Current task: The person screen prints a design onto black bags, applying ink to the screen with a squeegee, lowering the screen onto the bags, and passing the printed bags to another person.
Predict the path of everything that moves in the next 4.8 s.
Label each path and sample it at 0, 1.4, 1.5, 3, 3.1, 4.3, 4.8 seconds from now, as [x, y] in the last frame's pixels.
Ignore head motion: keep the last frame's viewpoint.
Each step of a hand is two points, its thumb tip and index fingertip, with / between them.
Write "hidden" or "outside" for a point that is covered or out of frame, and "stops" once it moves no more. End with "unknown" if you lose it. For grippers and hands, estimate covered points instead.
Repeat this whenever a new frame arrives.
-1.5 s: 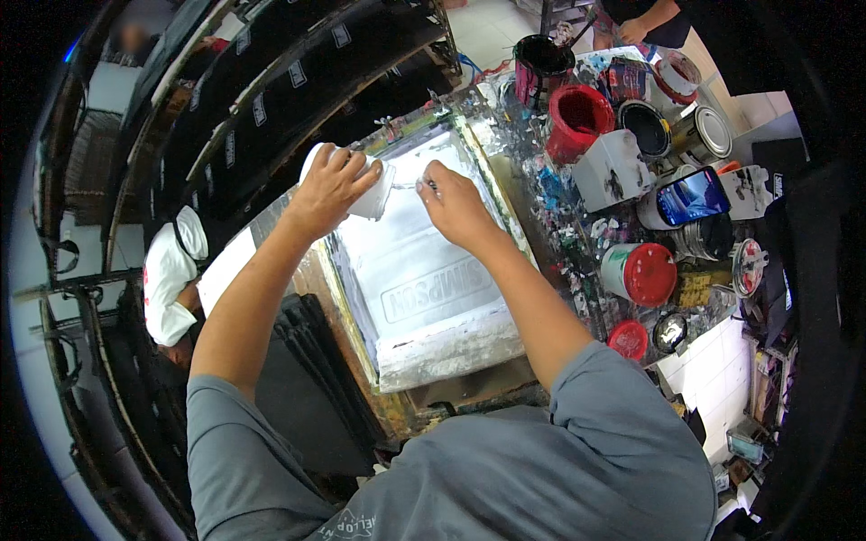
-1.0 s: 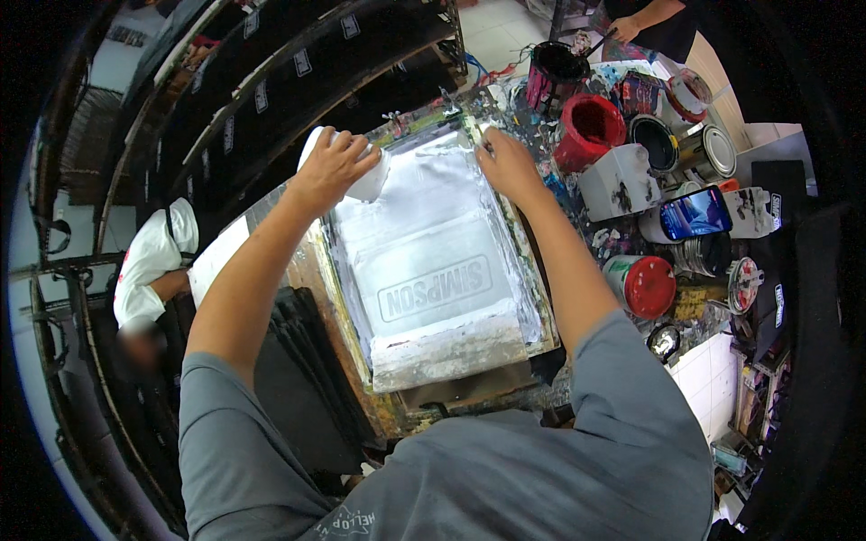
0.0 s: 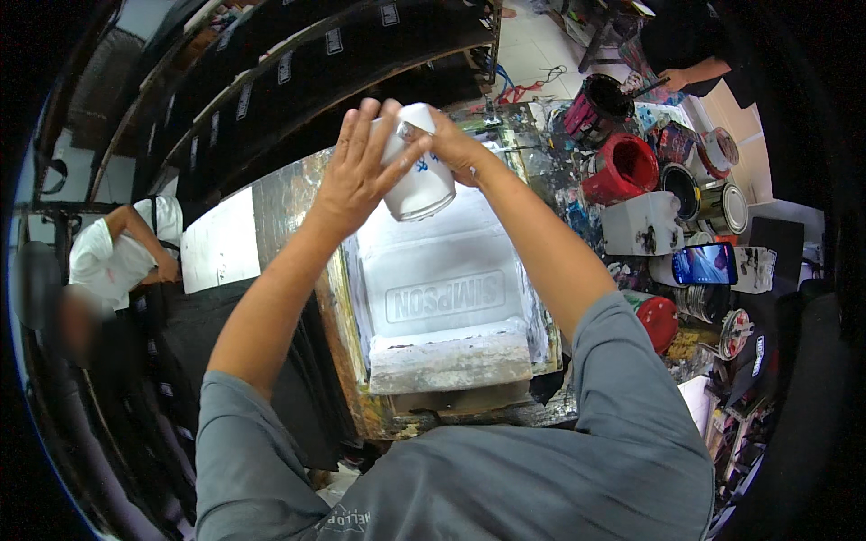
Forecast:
white plastic ink tub: [414, 162] [392, 164] [390, 159] [431, 182] [428, 158] [393, 124] [356, 173]
left hand: [385, 163]/[432, 139] [355, 138]/[368, 129] [352, 134]/[366, 124] [413, 167]/[414, 145] [405, 140]/[408, 127] [332, 94]/[351, 82] [325, 173]/[338, 156]
right hand: [390, 127]/[396, 117] [399, 132]/[399, 114] [397, 127]/[397, 109] [454, 170]/[459, 135] [445, 138]/[444, 109] [410, 70]/[417, 46] [370, 156]/[371, 140]

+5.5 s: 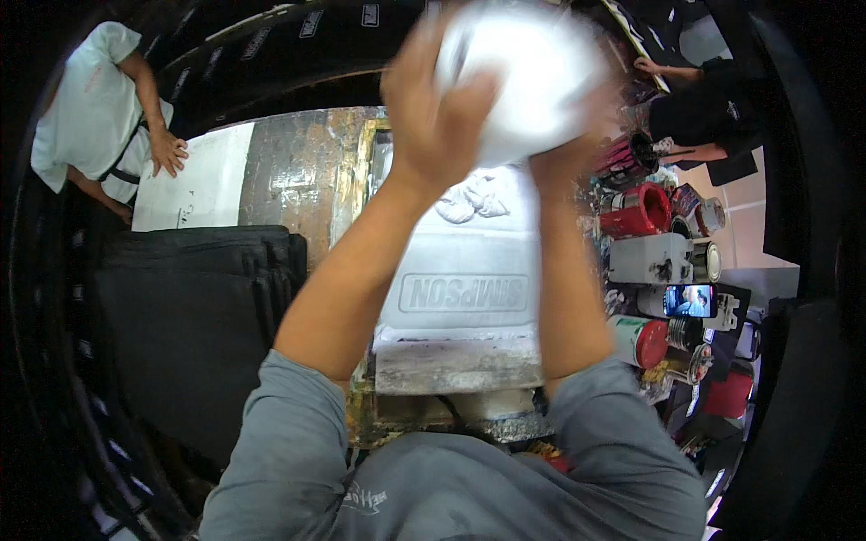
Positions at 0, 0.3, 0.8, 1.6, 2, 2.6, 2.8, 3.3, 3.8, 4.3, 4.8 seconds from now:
white plastic ink tub: [518, 84] [449, 153] [570, 25] [478, 144] [392, 219] [441, 178] [432, 170] [457, 192] [511, 267] [533, 338] [622, 430]
thin ink spatula: hidden hidden [538, 161] [538, 161] [538, 161] [538, 161] [531, 162] [599, 181] [698, 376] [621, 393] [644, 446]
left hand: [463, 77]/[463, 39] [425, 122]/[426, 111] unknown
right hand: [538, 79]/[534, 62] [475, 119]/[473, 104] unknown

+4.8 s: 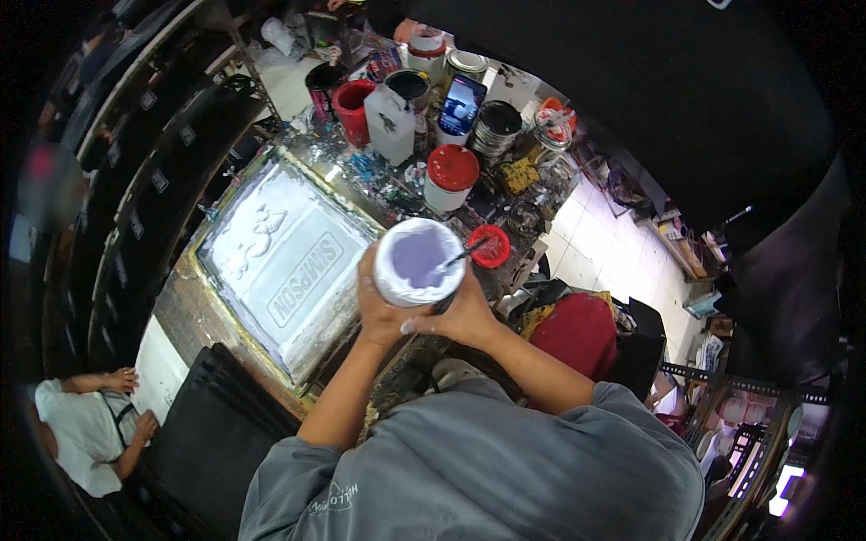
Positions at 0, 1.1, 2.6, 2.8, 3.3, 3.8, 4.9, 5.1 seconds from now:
white plastic ink tub: [418, 265] [503, 226] [482, 205] stops
thin ink spatula: [460, 257] [523, 233] [534, 188] stops
screen printing frame: [281, 264] [281, 264] [281, 264] [293, 260] [225, 238] [218, 220] [197, 224] [184, 217]
ink-stained wooden squeegee: [332, 331] [332, 331] [332, 331] [333, 318] [174, 266] [177, 240] [154, 227] [142, 216]
black tote bag: [210, 446] [210, 446] [210, 446] [210, 446] [210, 446] [237, 465] [338, 310] [317, 324]
left hand: [432, 297]/[386, 243] [449, 241]/[484, 246] [308, 338]/[320, 335] [286, 353]/[316, 338] [263, 389]/[254, 385] [286, 430]/[272, 431] [353, 297]/[310, 277] unknown
right hand: [406, 322]/[441, 240] [482, 242]/[523, 220] [372, 336]/[351, 309] [343, 313]/[328, 303] [190, 255]/[200, 214] [178, 241]/[188, 198] [140, 245]/[168, 192] [127, 234]/[161, 180]

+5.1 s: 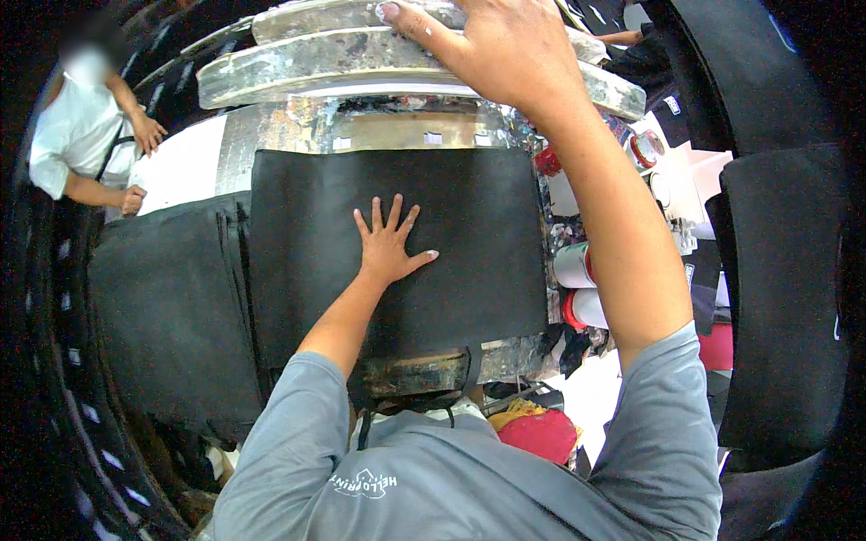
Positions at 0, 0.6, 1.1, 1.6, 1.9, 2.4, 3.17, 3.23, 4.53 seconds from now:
screen printing frame: [417, 70] [410, 83] [407, 202] [406, 208] [405, 209] [408, 202] [406, 207] stops
ink-stained wooden squeegee: [419, 19] [414, 36] [414, 260] [399, 106] [403, 156] [424, 240] [400, 163] [402, 167] [409, 291]
black tote bag: [372, 269] [283, 252] stops
right hand: [394, 9]/[463, 21] [397, 42]/[462, 40] [433, 260]/[427, 244] [411, 115]/[406, 102] [416, 160]/[412, 149] [435, 251]/[429, 232] [439, 171]/[440, 157] [439, 174]/[441, 159] [444, 302]/[442, 276]

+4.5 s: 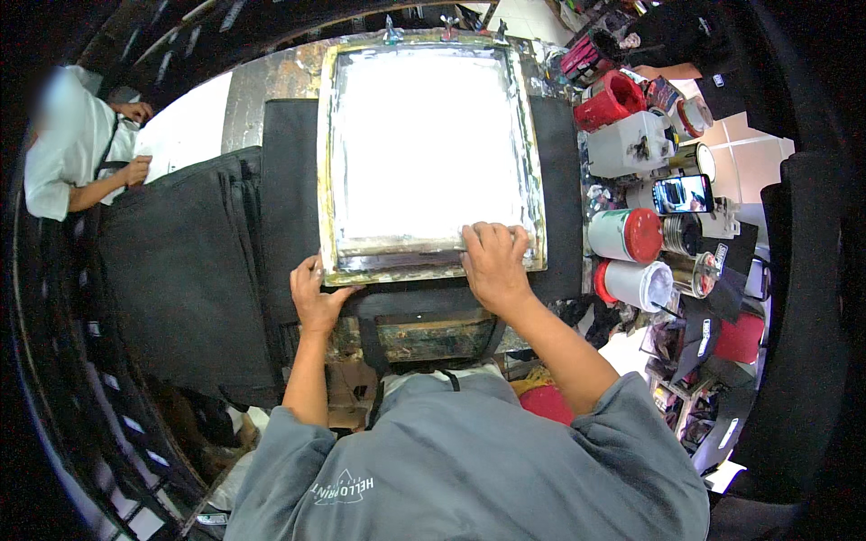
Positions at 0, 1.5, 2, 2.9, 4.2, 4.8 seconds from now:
screen printing frame: [428, 160] [417, 70] [368, 85] [423, 61] [438, 67] [396, 61]
ink-stained wooden squeegee: [430, 246] [436, 9] [398, 29] [445, 6] outside outside
black tote bag: [422, 298] [422, 298] [187, 227] [140, 165] stops
black tote bag: [179, 270] [179, 270] [182, 273] [189, 279] [425, 203] [419, 199]
left hand: [349, 286]/[324, 256] [270, 215]/[258, 192] [57, 266]/[56, 259] [263, 267]/[248, 265] [482, 233]/[462, 182] [444, 167]/[399, 130]
right hand: [468, 261]/[467, 232] [469, 4]/outside [485, 31]/[539, 21] [502, 14]/[554, 4] outside outside

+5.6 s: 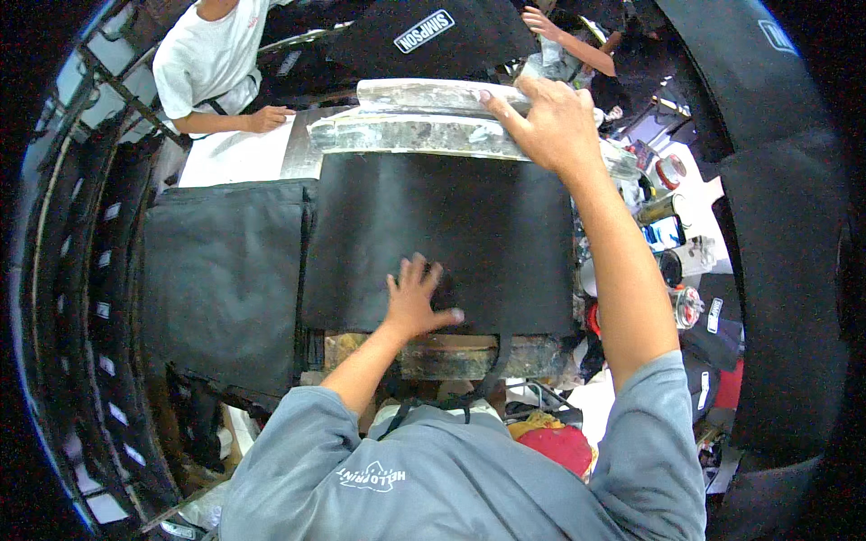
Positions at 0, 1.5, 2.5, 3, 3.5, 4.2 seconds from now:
screen printing frame: [460, 138] [449, 204] [449, 204] [449, 204] [453, 156] [457, 130]
ink-stained wooden squeegee: [467, 99] [453, 172] [444, 262] [451, 268] [453, 176] [467, 92]
black tote bag: [440, 243] [328, 242] [328, 242] [328, 242] [328, 242] [429, 250]
left hand: [458, 307]/[431, 259] [408, 231]/[388, 233] [428, 277]/[407, 243] [392, 306]/[369, 279] [380, 246]/[325, 220] [334, 286]/[329, 286]
right hand: [484, 101]/[522, 96] [480, 185]/[481, 165] [482, 269]/[483, 255] [477, 288]/[489, 272] [496, 195]/[526, 180] [523, 93]/[546, 84]

